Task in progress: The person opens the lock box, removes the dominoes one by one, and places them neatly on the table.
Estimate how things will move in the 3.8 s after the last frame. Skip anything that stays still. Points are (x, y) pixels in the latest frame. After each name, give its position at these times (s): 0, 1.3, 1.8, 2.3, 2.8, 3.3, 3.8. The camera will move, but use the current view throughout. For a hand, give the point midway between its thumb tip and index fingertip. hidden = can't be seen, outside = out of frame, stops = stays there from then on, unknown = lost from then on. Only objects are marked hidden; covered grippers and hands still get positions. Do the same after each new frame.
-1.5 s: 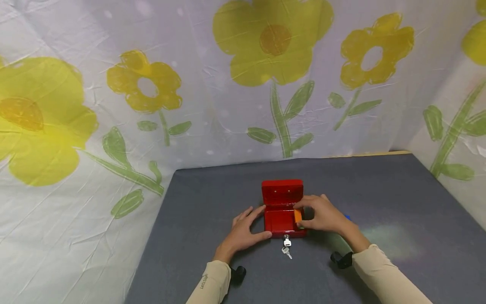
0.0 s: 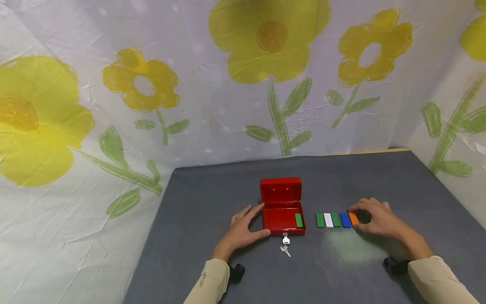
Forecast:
green domino: (299, 220) (298, 219) (298, 218) (299, 213) (339, 211) (365, 218) (363, 218)
right hand: (345, 218) (291, 221) (290, 221) (291, 213) (329, 210) (354, 219) (353, 221)

